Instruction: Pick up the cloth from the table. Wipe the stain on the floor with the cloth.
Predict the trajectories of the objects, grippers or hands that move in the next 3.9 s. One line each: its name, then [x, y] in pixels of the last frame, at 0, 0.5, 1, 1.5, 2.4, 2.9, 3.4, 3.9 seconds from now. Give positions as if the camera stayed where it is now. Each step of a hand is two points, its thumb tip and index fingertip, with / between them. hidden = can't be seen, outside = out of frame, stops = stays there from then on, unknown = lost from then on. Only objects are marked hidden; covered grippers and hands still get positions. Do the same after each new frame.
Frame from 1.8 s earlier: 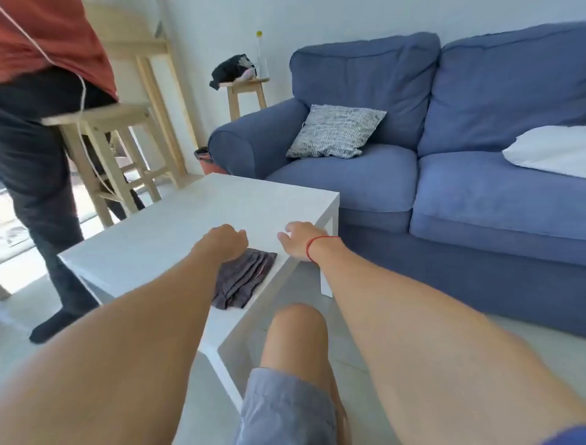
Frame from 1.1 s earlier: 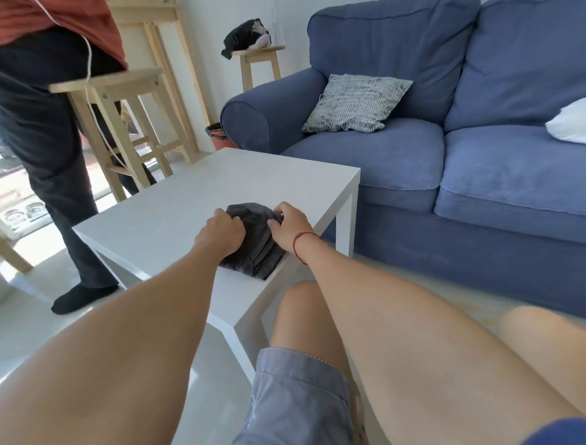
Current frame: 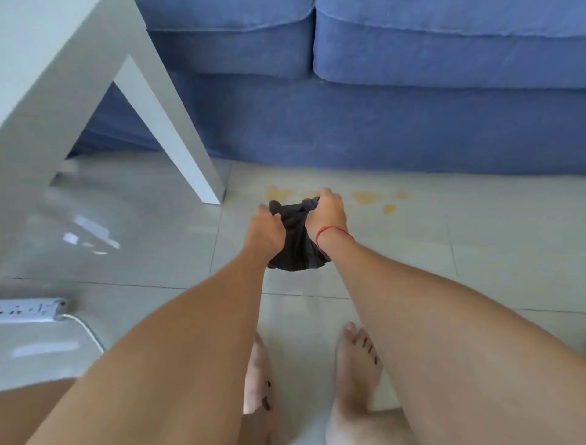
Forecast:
dark gray folded cloth: [296, 236] [300, 245] [297, 236] [291, 222] [287, 214] [295, 217] [272, 219] [284, 199]
left hand: [276, 213]/[268, 215] [248, 219]/[220, 216] [253, 219]/[225, 210] [237, 211]/[207, 207] [236, 215]/[211, 209] [232, 213]/[208, 206] [226, 218]/[209, 207] [227, 217]/[211, 206]
right hand: [318, 210]/[318, 198] [275, 240]/[290, 217] [279, 226]/[285, 211] [273, 213]/[278, 198] [267, 207]/[270, 196] [278, 210]/[278, 199] [252, 226]/[250, 216] [263, 193]/[264, 182]

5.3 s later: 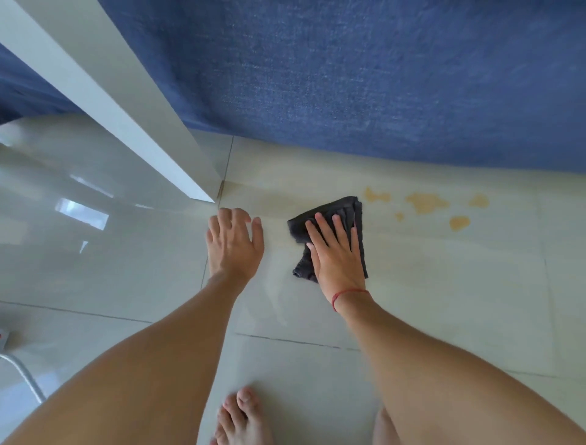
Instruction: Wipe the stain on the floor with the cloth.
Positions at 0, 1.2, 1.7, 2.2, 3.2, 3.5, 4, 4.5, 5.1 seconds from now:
dark gray folded cloth: [330, 239] [397, 223] [370, 219] [426, 210] [439, 208] [452, 239] [421, 202] [457, 237] [357, 216]
left hand: [255, 218]/[245, 218] [320, 208]/[305, 181] [318, 199]/[299, 177] [345, 202]/[330, 175] [359, 201]/[347, 176] [361, 200]/[349, 175] [360, 200]/[348, 175] [313, 198]/[290, 177] [295, 196]/[286, 175]
right hand: [313, 245]/[312, 231] [371, 216]/[377, 193] [349, 221]/[346, 203] [404, 197]/[411, 178] [416, 200]/[419, 180] [436, 233]/[433, 212] [395, 190]/[400, 170] [435, 221]/[443, 202] [330, 223]/[328, 205]

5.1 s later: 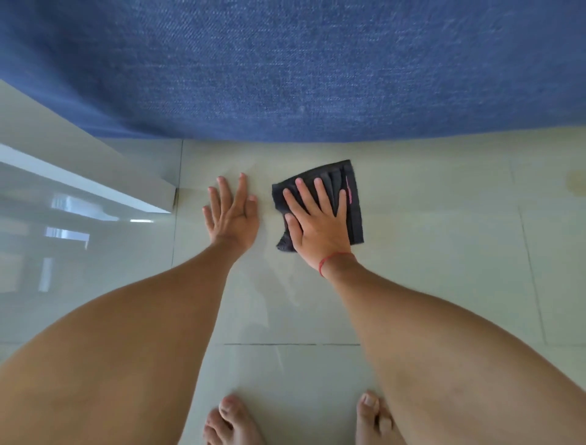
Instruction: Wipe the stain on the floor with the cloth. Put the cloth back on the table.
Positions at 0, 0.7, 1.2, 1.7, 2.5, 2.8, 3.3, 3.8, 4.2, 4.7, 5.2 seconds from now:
dark gray folded cloth: [320, 206] [336, 185] [316, 220] [247, 206] [250, 187] [241, 228] [396, 209] [298, 206] [296, 209] [303, 228] [290, 189]
left hand: [252, 195]/[241, 174] [223, 225]/[206, 202] [190, 235]/[164, 219] [188, 235]/[161, 219] [178, 238]/[155, 220] [172, 239]/[152, 222] [240, 219]/[227, 193] [241, 219]/[229, 194] [282, 201]/[257, 207] [283, 224]/[265, 223] [212, 140]/[196, 156]
right hand: [292, 218]/[289, 199] [304, 178]/[308, 155] [296, 229]/[291, 207] [213, 213]/[211, 190] [217, 197]/[217, 174] [219, 248]/[215, 230] [372, 202]/[377, 180] [266, 212]/[266, 195] [300, 190]/[333, 192] [310, 223]/[335, 225] [301, 136]/[318, 161]

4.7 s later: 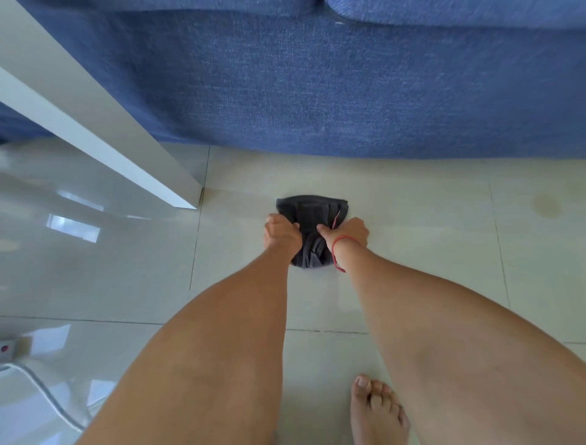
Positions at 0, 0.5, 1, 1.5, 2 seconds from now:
dark gray folded cloth: [312, 230] [325, 188] hidden hidden hidden
left hand: [296, 225]/[279, 224] [284, 149]/[258, 160] unknown
right hand: [319, 226]/[341, 230] [337, 151]/[345, 170] unknown

